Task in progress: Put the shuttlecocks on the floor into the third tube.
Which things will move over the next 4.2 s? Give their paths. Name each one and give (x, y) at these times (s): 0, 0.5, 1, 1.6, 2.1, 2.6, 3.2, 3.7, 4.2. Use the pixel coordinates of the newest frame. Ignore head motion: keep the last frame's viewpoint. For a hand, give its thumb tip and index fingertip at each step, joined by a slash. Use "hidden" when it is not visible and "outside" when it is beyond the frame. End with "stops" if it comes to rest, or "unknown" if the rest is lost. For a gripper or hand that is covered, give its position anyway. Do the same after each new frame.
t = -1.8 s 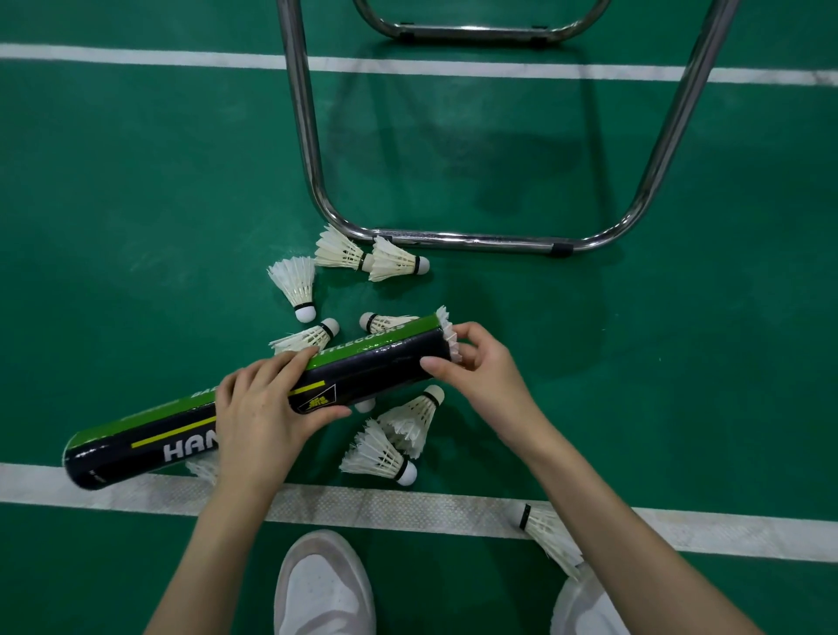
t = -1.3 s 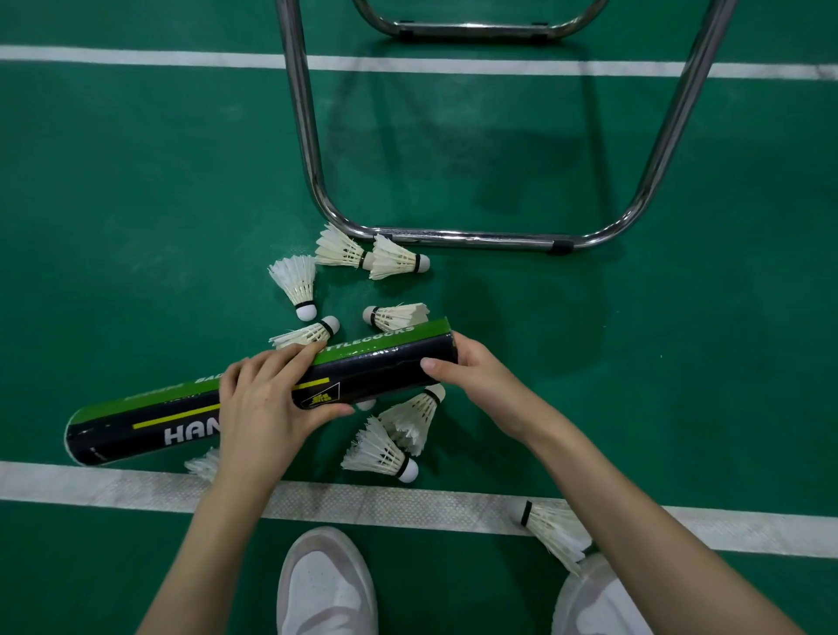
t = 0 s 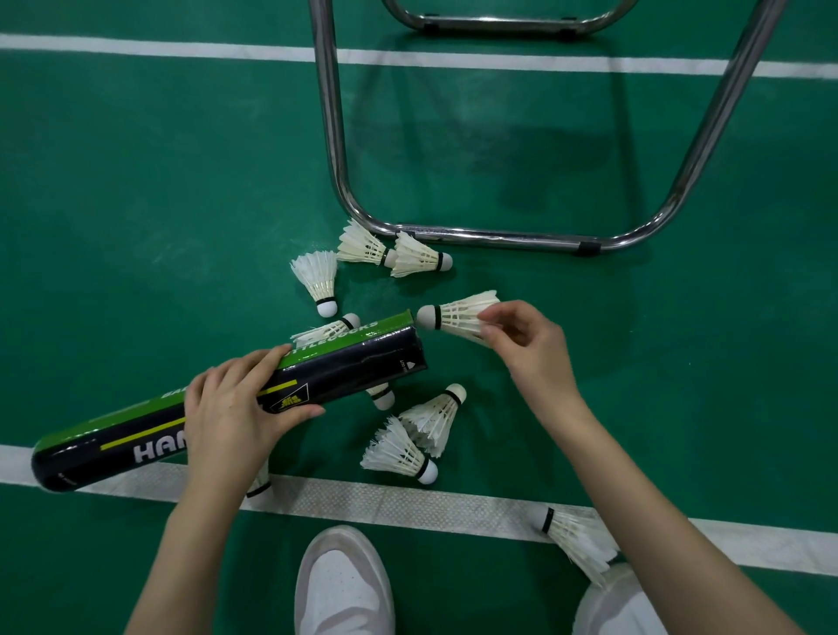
green and black shuttlecock tube: (230, 402) (277, 402) (294, 405) (296, 405) (294, 409) (252, 413) (252, 414) (271, 419) (280, 417)
white feather shuttlecock: (461, 317) (485, 354) (510, 370) (522, 377) hidden hidden hidden hidden hidden
white feather shuttlecock: (436, 416) (436, 416) (436, 416) (436, 416) (436, 416) (436, 416) (458, 403) (505, 402) (511, 389)
left hand: (326, 401)/(287, 355) (366, 417)/(331, 359) (381, 424)/(345, 360) (383, 428)/(351, 361) (386, 434)/(354, 366) (350, 424)/(313, 367) (349, 422)/(311, 366) (364, 433)/(329, 375) (375, 432)/(339, 375)
right hand: (480, 327)/(478, 320) (475, 369)/(484, 356) (454, 394)/(472, 370) (462, 399)/(474, 379) (464, 409)/(454, 384) (483, 425)/(478, 408) (436, 450)/(442, 402) (507, 408)/(503, 397) (508, 399)/(507, 377)

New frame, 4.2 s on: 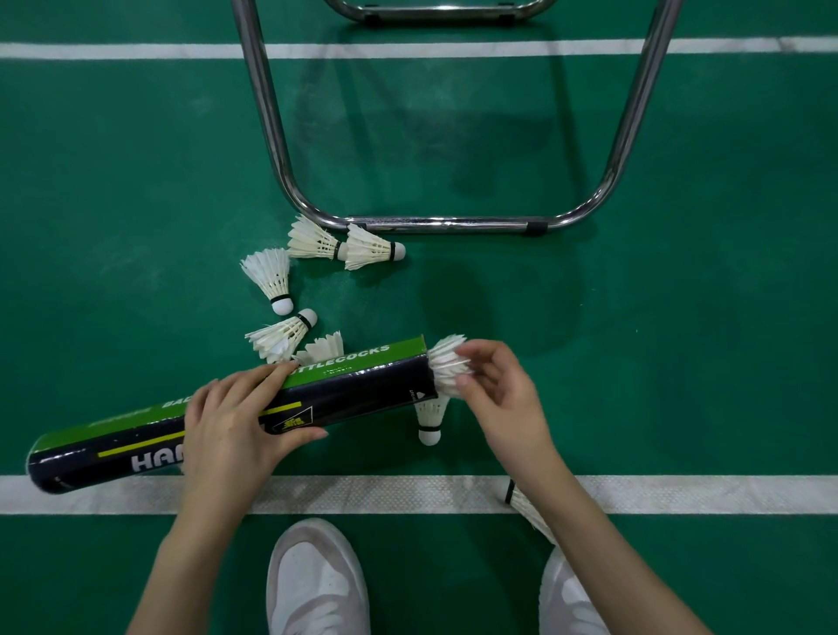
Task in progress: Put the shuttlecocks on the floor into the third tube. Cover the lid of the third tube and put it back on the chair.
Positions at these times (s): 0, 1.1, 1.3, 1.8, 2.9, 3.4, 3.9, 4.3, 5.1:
green and black shuttlecock tube: (232, 415) (250, 411) (259, 401) (265, 409) (241, 405) (203, 334) (32, 166) outside outside
white feather shuttlecock: (448, 364) (459, 363) (460, 355) (461, 349) (448, 399) (439, 362) stops
left hand: (329, 422)/(294, 370) (344, 424)/(309, 366) (345, 418)/(310, 358) (350, 428)/(315, 365) (323, 421)/(280, 365) (302, 359)/(252, 283) (236, 171)/(193, 94) outside outside
right hand: (457, 377)/(451, 355) (428, 392)/(432, 360) (434, 381)/(443, 349) (456, 368)/(430, 364) (459, 394)/(460, 384) (525, 274)/(518, 271) outside outside outside

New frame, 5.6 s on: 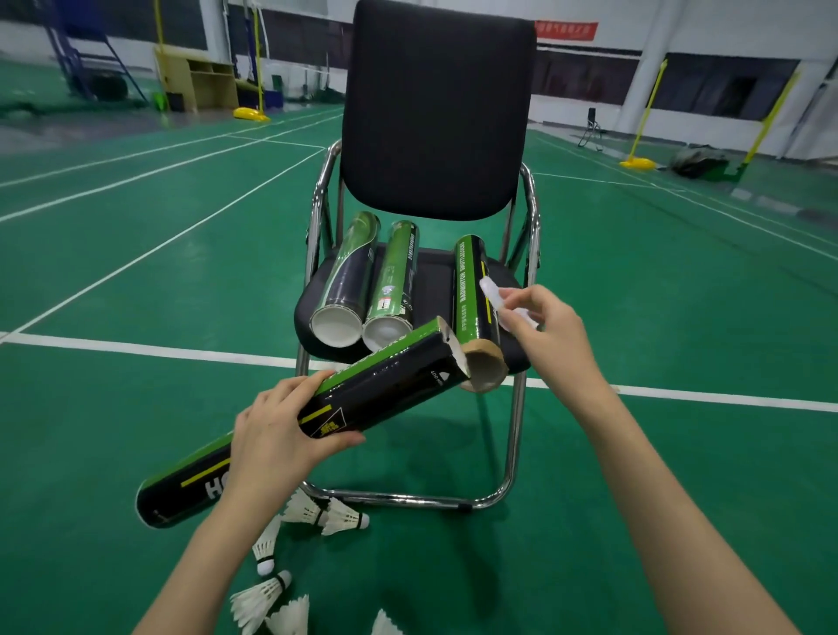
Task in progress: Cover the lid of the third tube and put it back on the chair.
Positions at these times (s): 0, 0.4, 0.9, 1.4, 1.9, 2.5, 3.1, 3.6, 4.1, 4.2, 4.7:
green and black shuttlecock tube: (304, 422) (279, 485) (265, 532) (290, 541) (275, 558) (273, 585) (272, 487) (388, 245) (563, 227) (540, 289) (493, 315)
white plastic tube lid: (501, 301) (456, 350) (461, 391) (474, 404) (476, 408) (475, 391) (505, 375) (558, 309) (540, 335) (523, 345) (486, 364)
left hand: (373, 437)/(333, 368) (363, 459)/(324, 383) (361, 485)/(322, 412) (369, 496)/(333, 421) (373, 501)/(338, 424) (375, 502)/(341, 421) (359, 457)/(340, 352) (372, 294)/(371, 175) (530, 346)/(523, 239) (513, 356)/(508, 263) (477, 366)/(486, 299)
right hand: (501, 310)/(502, 314) (461, 366)/(466, 376) (453, 410)/(446, 364) (427, 444)/(450, 364) (434, 439)/(450, 370) (445, 426)/(453, 365) (493, 395)/(460, 343) (525, 337)/(528, 257) (495, 332)/(542, 268) (485, 343)/(523, 288) (455, 359)/(492, 322)

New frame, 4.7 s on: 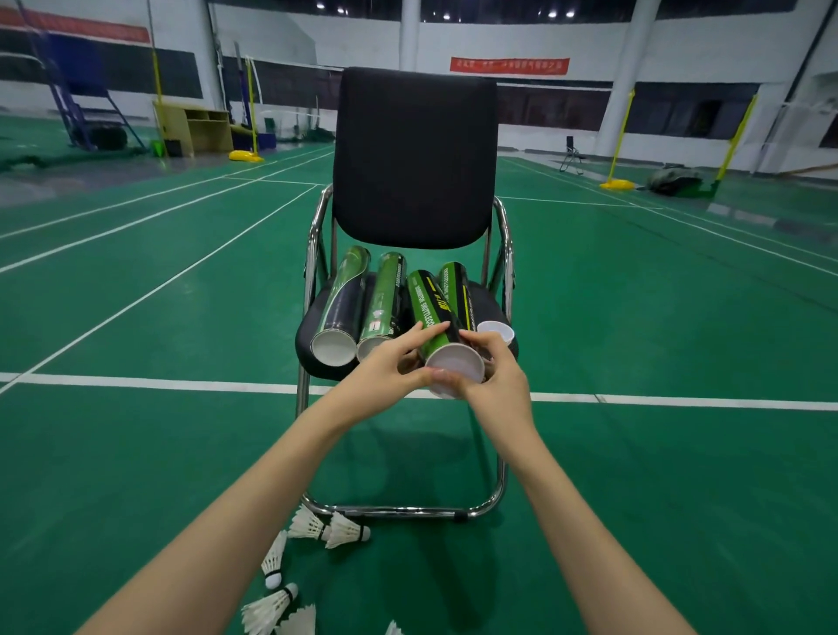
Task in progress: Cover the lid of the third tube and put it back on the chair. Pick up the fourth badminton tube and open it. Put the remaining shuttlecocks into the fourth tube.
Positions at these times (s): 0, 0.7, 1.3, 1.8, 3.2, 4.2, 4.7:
green and black shuttlecock tube: (437, 322) (419, 323) (420, 320) (421, 298) (421, 298) (421, 298) hidden
black and green tube with brown taped ends: (457, 301) (457, 301) (456, 325) (461, 319) (348, 358) (238, 599) (242, 623)
white plastic tube lid: (454, 368) (424, 378) (423, 367) hidden hidden (440, 339) hidden
white feather shuttlecock: (393, 628) (393, 628) (393, 628) (393, 628) (393, 628) (393, 628) (377, 622)
left hand: (448, 371)/(453, 315) (414, 384)/(432, 335) (415, 370)/(430, 328) (455, 400)/(463, 334) (447, 401)/(450, 321) outside/(324, 574) outside/(335, 597)
right hand: (428, 364)/(457, 333) (432, 375)/(435, 342) (483, 376)/(482, 338) (492, 366)/(486, 337) (452, 409)/(460, 355) (387, 622)/(387, 596) (383, 632)/(389, 624)

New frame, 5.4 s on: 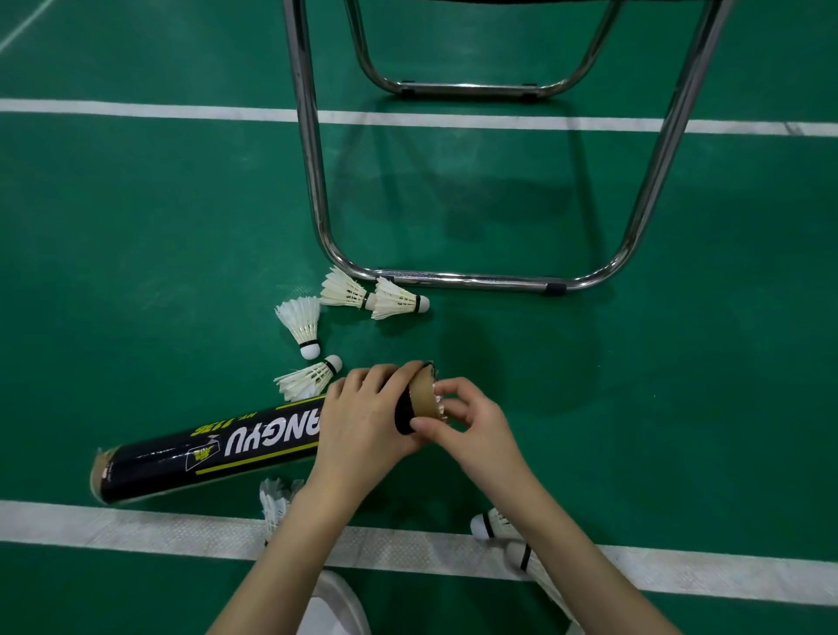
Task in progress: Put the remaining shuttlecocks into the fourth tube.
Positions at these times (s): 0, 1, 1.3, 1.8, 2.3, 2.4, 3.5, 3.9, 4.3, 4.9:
black and green tube with brown taped ends: (267, 436) (201, 436) (199, 435) (197, 439) (227, 449) (229, 449) (142, 499) (140, 501) (157, 505) (182, 500)
white feather shuttlecock: (398, 300) (386, 300) (395, 300) (436, 308) (396, 377) (394, 377) hidden hidden hidden hidden
white feather shuttlecock: (348, 427) (348, 427) (348, 427) (348, 427) (348, 427) (348, 427) (348, 427) (350, 430) (356, 401) (343, 415)
left hand: (425, 425)/(416, 364) (366, 407)/(343, 340) (364, 405)/(337, 340) (366, 408)/(338, 342) (396, 430)/(374, 358) (397, 425)/(377, 360) (311, 468)/(288, 394) (315, 473)/(294, 398) (332, 479)/(313, 403) (354, 469)/(334, 397)
right hand: (412, 419)/(425, 400) (403, 309)/(372, 283) (415, 310)/(384, 293) (439, 307)/(449, 304) (400, 388)/(399, 379) (388, 401)/(389, 384) (377, 410)/(366, 388) (370, 410)/(369, 397) (390, 394)/(403, 395) (345, 440)/(349, 427)

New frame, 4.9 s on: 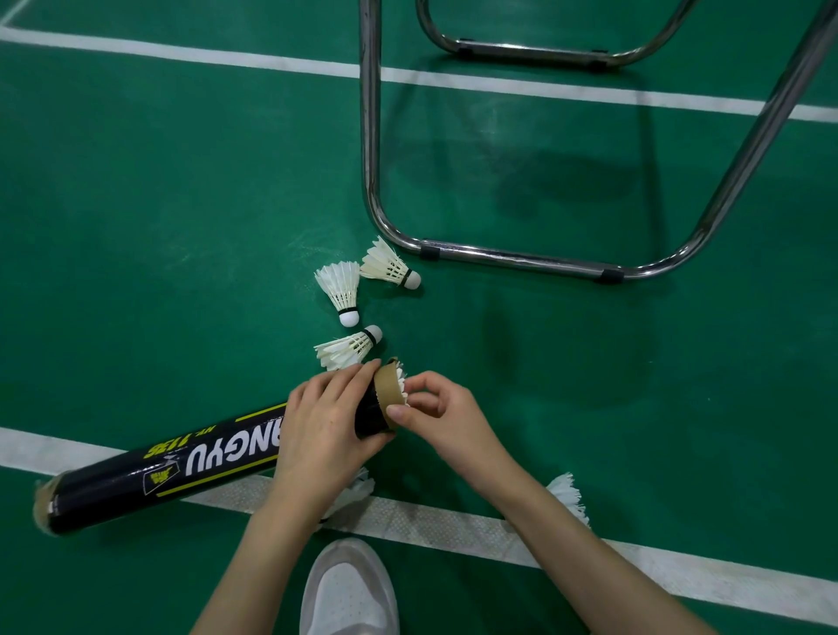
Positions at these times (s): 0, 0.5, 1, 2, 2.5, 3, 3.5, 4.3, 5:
black and green tube with brown taped ends: (223, 450) (222, 450) (155, 470) (154, 474) (227, 459) (274, 461) (305, 456) (316, 466) (314, 465)
white feather shuttlecock: (563, 499) (563, 499) (563, 499) (563, 499) (563, 499) (563, 499) (563, 499) (563, 499) (565, 454)
white feather shuttlecock: (348, 348) (348, 348) (348, 348) (410, 346) (407, 394) (457, 413) hidden hidden hidden
left hand: (391, 438)/(375, 364) (391, 430)/(374, 365) (318, 444)/(296, 373) (323, 447)/(299, 375) (391, 455)/(375, 375) (442, 459)/(426, 386) (462, 473)/(451, 389) (470, 494)/(465, 406) (469, 492)/(466, 405)
right hand: (387, 409)/(391, 396) (364, 415)/(356, 400) (358, 398)/(346, 373) (426, 370)/(424, 350) (412, 402)/(411, 386) (430, 444)/(438, 393) (520, 435)/(525, 399) (557, 484)/(550, 455) (536, 429)/(538, 406)

